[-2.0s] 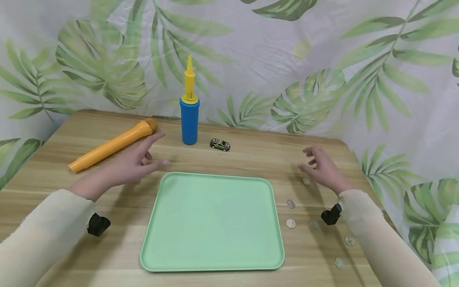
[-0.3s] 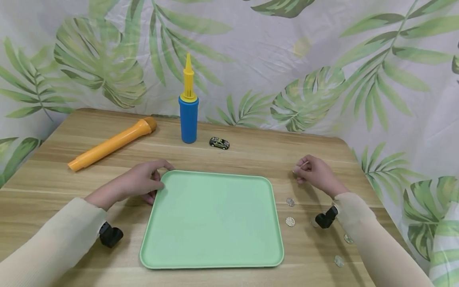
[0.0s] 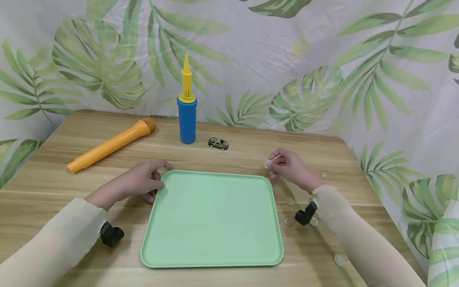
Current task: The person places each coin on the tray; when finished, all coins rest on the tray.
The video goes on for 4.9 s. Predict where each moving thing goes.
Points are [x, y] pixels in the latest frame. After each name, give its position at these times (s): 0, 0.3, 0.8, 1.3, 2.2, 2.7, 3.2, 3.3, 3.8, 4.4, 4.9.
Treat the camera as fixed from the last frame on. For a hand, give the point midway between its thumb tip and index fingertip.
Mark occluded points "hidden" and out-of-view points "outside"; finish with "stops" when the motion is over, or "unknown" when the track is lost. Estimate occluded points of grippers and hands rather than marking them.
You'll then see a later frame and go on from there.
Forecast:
silver coin: [268, 163] [242, 165] [195, 179] [180, 183] stops
right hand: [260, 164] [234, 165] [188, 177] [173, 181] [175, 182] [185, 178] [239, 160] [251, 159] [286, 161] [289, 165] [289, 165]

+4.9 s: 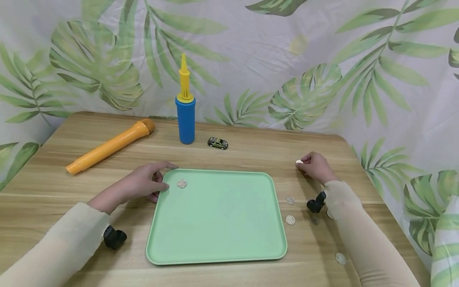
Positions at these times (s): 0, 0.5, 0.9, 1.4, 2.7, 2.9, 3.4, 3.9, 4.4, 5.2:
silver coin: [299, 162] [292, 161] [259, 160] [222, 176] [200, 183] stops
right hand: [289, 164] [282, 159] [250, 159] [215, 175] [192, 182] [193, 182] [217, 177] [266, 187] [279, 201] [284, 201]

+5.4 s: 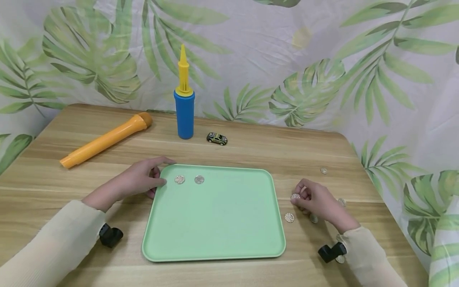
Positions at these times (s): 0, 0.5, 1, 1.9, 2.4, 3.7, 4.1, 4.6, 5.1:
silver coin: [296, 197] [285, 187] [251, 176] [216, 179] stops
right hand: [284, 197] [276, 186] [241, 176] [208, 179] [208, 179] [283, 169] [310, 170] [314, 169] [314, 171]

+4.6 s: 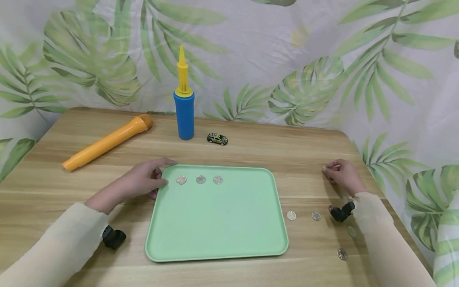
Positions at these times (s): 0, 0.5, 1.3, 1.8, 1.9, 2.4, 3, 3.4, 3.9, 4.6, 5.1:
silver coin: [324, 168] [326, 167] [282, 165] [245, 176] [242, 177] [234, 178] stops
right hand: [315, 168] [316, 169] [273, 164] [237, 175] [234, 177] [225, 178] [225, 178] [238, 174] [273, 190] [279, 216] [280, 215]

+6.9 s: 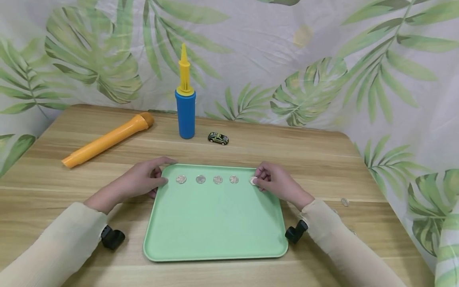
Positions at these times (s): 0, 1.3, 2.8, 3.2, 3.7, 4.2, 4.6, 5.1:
silver coin: [316, 218] [316, 218] [314, 217] [313, 215] [296, 195] [250, 192] [221, 193] [188, 200]
right hand: [245, 180] [269, 182] [304, 218] [304, 216] [286, 195] [242, 192] [213, 193] [181, 200]

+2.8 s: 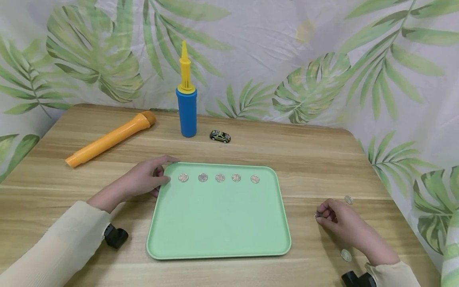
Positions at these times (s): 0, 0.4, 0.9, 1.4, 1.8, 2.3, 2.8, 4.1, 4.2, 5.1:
silver coin: [318, 215] [316, 213] [298, 193] [252, 191] [223, 191] [190, 198] [180, 201] stops
right hand: [307, 216] [307, 214] [289, 193] [244, 190] [215, 192] [183, 198] [173, 199] [189, 194] [198, 192] [308, 198]

